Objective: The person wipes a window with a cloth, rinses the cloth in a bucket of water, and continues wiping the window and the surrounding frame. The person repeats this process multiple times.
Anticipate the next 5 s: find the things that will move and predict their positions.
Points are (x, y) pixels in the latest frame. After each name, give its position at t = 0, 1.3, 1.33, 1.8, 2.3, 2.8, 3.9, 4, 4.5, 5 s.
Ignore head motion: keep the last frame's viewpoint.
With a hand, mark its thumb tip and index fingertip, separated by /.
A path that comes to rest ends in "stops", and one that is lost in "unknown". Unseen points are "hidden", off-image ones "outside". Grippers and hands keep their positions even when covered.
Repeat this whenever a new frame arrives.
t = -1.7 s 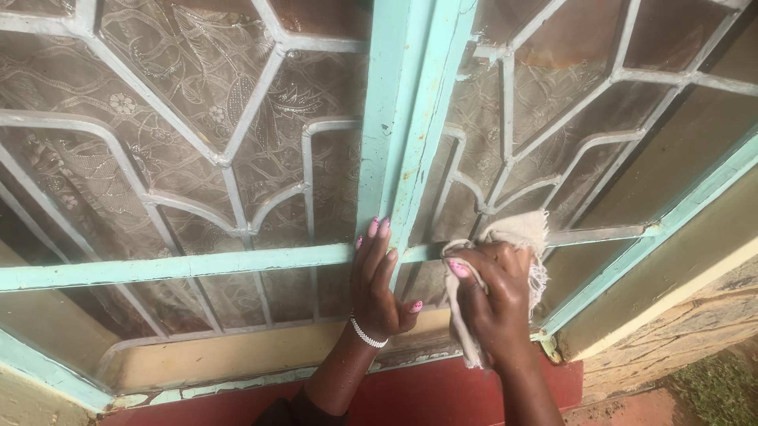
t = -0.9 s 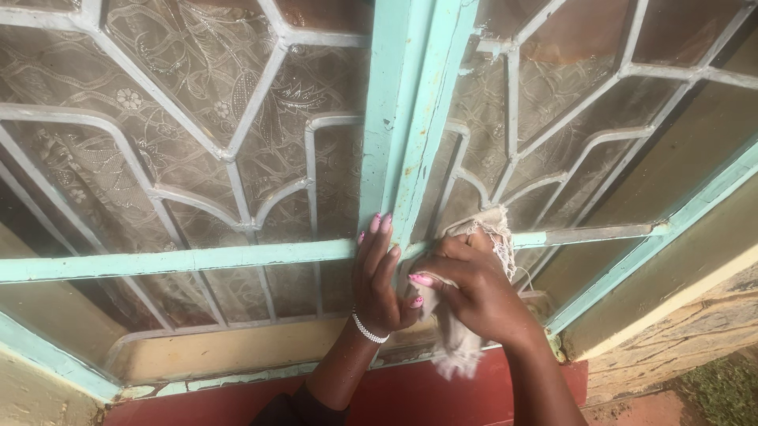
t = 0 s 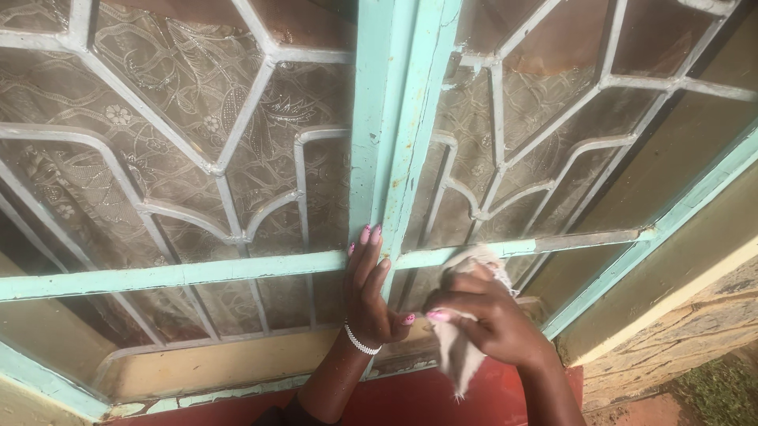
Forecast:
frayed off-white cloth: (469, 310) (504, 272) (494, 277) (492, 264) (566, 104) outside (449, 272) (490, 285) (648, 250) outside
left hand: (408, 316)/(384, 260) (422, 319)/(387, 260) (424, 319)/(387, 259) (412, 318)/(379, 262) (408, 319)/(379, 262) (408, 309)/(368, 263) (407, 300)/(387, 267) (404, 297)/(384, 264) (394, 281)/(373, 254) (413, 273)/(392, 256)
right hand: (448, 308)/(431, 305) (449, 263)/(437, 246) (438, 265)/(428, 247) (464, 255)/(451, 245) (489, 149)/(540, 108) (403, 12)/outside (446, 285)/(434, 265) (511, 266)/(502, 250) (611, 237)/(645, 218) outside

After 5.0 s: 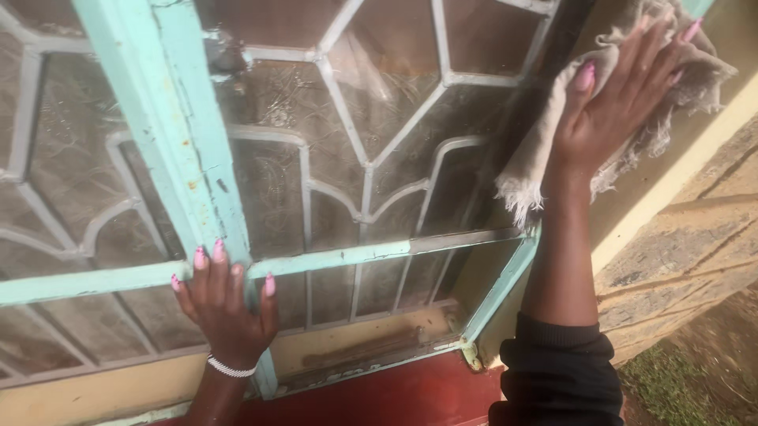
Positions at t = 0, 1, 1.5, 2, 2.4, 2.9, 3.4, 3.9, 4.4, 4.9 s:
frayed off-white cloth: (610, 101) (329, 104) (141, 240) (112, 298) outside outside outside (28, 342) outside outside
left hand: (275, 286)/(246, 270) outside outside outside outside outside outside outside outside outside
right hand: (579, 74)/(630, 31) (328, 42)/outside (99, 197)/(50, 132) (60, 328)/(31, 268) outside unknown

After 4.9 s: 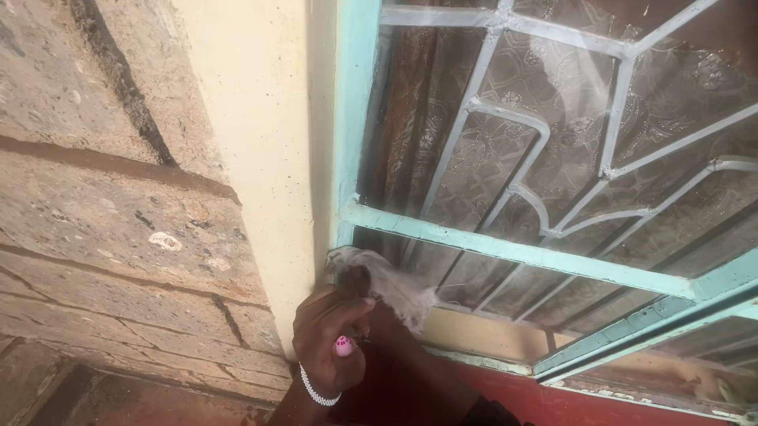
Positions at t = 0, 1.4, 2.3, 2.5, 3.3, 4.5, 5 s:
frayed off-white cloth: (385, 284) (407, 361) (564, 396) (550, 406) (678, 341) (664, 345) (628, 388)
left hand: (349, 329)/(365, 300) (357, 297)/(373, 306) (555, 328)/(555, 338) (661, 353)/(677, 342) (612, 320)/(630, 302) (643, 322)/(661, 288) (654, 326)/(650, 286)
right hand: (349, 301)/(362, 270) (381, 396)/(392, 392) (565, 386)/(547, 387) (600, 411)/(574, 388) (654, 327)/(675, 309) (616, 338)/(644, 329) (679, 397)/(676, 401)

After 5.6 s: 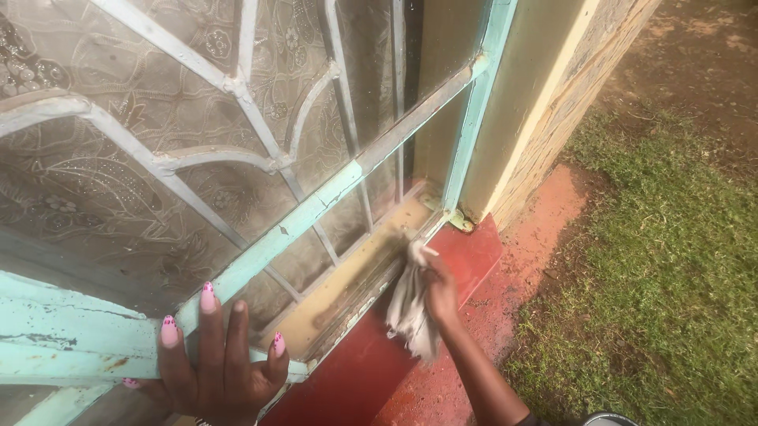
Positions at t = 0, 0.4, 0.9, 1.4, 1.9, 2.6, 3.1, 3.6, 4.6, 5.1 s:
frayed off-white cloth: (411, 302) (357, 363) (390, 329) (538, 251) (433, 207) (338, 253) (322, 261) (317, 275) (358, 241) (342, 283)
left hand: (275, 338)/(239, 306) (270, 326)/(242, 302) (262, 319)/(247, 303) (256, 319)/(244, 307) (272, 354)/(239, 314) (287, 360)/(228, 320) (284, 380)/(228, 326) (273, 356)/(235, 320) (286, 375)/(240, 326) (298, 383)/(233, 340)
right hand: (431, 279)/(423, 261) (357, 338)/(348, 323) (352, 376)/(357, 328) (531, 254)/(545, 241) (406, 193)/(434, 167) (275, 272)/(297, 250) (281, 302)/(282, 272) (279, 309)/(280, 280) (345, 246)/(367, 213) (354, 296)/(337, 273)

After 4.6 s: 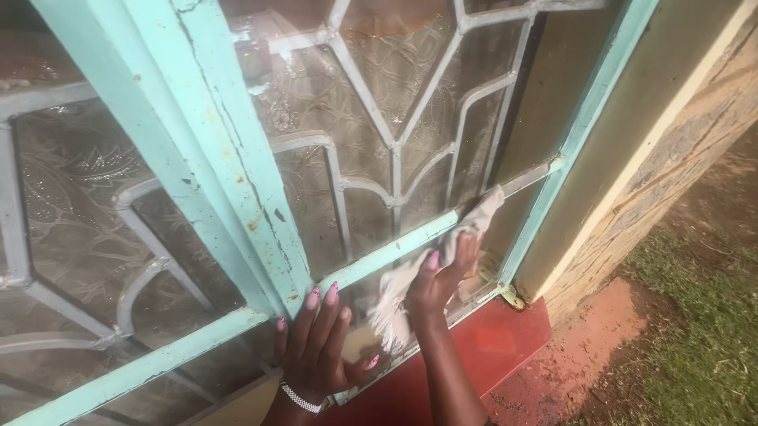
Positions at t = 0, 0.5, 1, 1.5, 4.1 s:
frayed off-white cloth: (432, 270) (418, 297) (436, 235) (442, 235) (586, 29)
left hand: (367, 357)/(341, 306) (374, 368)/(337, 314) (363, 370)/(332, 317) (362, 370)/(336, 316) (345, 341)/(332, 294)
right hand: (420, 272)/(445, 248) (427, 310)/(415, 289) (412, 256)/(409, 234) (434, 243)/(429, 226) outside

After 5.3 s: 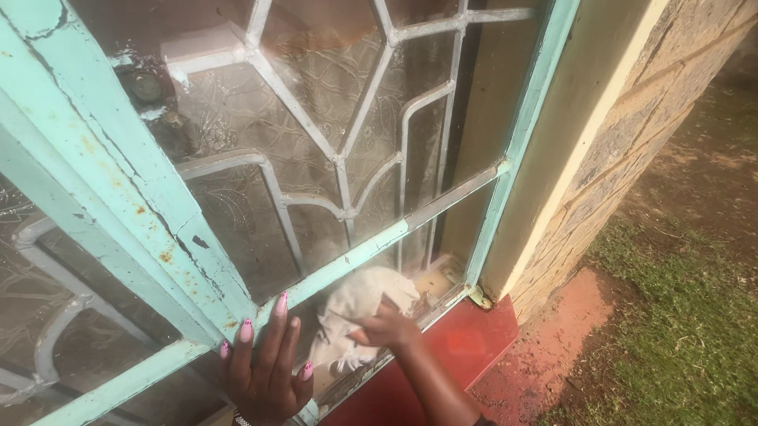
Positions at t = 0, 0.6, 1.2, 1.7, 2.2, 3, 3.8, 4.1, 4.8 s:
frayed off-white cloth: (361, 310) (444, 295) (476, 241) (434, 275) (447, 277) (445, 273) (440, 265) (453, 250) (432, 294)
left hand: (303, 364)/(293, 320) (308, 360)/(299, 321) (302, 358)/(294, 325) (308, 357)/(299, 332) (303, 352)/(297, 330) (299, 345)/(292, 325) (304, 348)/(297, 331) (309, 352)/(303, 329) (326, 373)/(290, 330)
right hand: (345, 330)/(339, 300) (411, 295)/(436, 266) (455, 231)/(477, 220) (474, 272)/(465, 248) (470, 222)/(471, 216) (467, 225)/(462, 219) (425, 257)/(456, 227) (460, 220)/(482, 202) (426, 279)/(443, 254)

